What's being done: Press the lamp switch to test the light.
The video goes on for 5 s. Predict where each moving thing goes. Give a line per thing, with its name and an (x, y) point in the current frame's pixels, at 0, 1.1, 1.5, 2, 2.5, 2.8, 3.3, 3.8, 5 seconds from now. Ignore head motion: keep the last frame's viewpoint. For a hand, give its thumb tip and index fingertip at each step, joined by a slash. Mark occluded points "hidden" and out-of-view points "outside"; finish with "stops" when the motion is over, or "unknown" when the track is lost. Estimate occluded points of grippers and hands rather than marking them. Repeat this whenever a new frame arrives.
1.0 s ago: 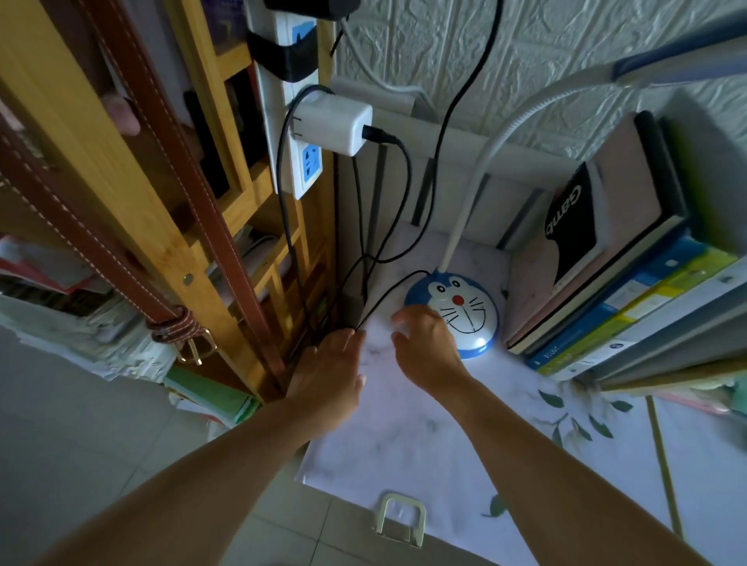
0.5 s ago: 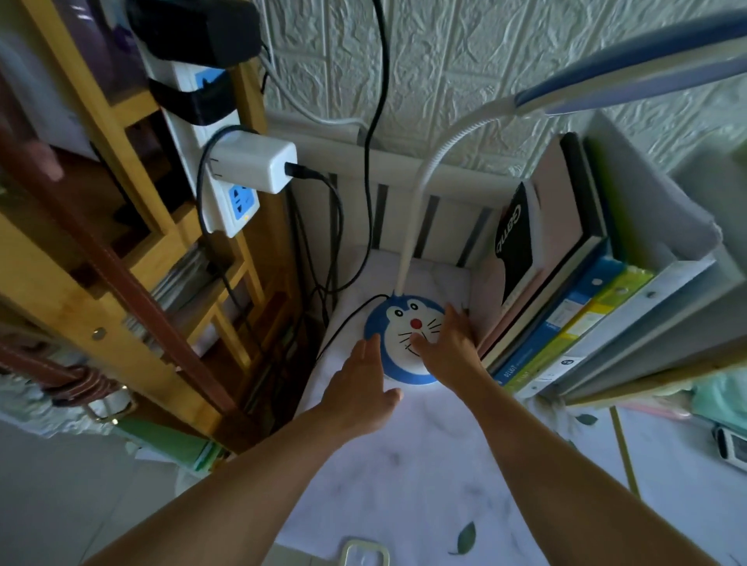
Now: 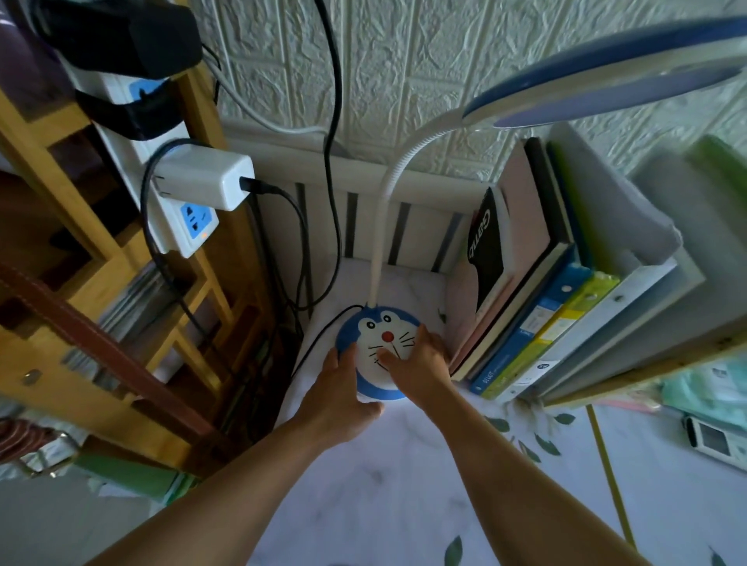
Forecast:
left hand: (382, 401)/(357, 334) (366, 404)/(362, 341) (366, 419)/(366, 346) (364, 420)/(363, 344) (361, 427)/(357, 346) (370, 425)/(361, 344) (367, 425)/(375, 344) (357, 441)/(360, 344) (355, 431)/(367, 339)
right hand: (378, 351)/(414, 330) (370, 391)/(382, 326) (371, 398)/(379, 329) (372, 395)/(382, 318) (375, 422)/(397, 339) (373, 415)/(391, 334) (374, 405)/(373, 332) (369, 431)/(393, 337) (357, 411)/(374, 329)

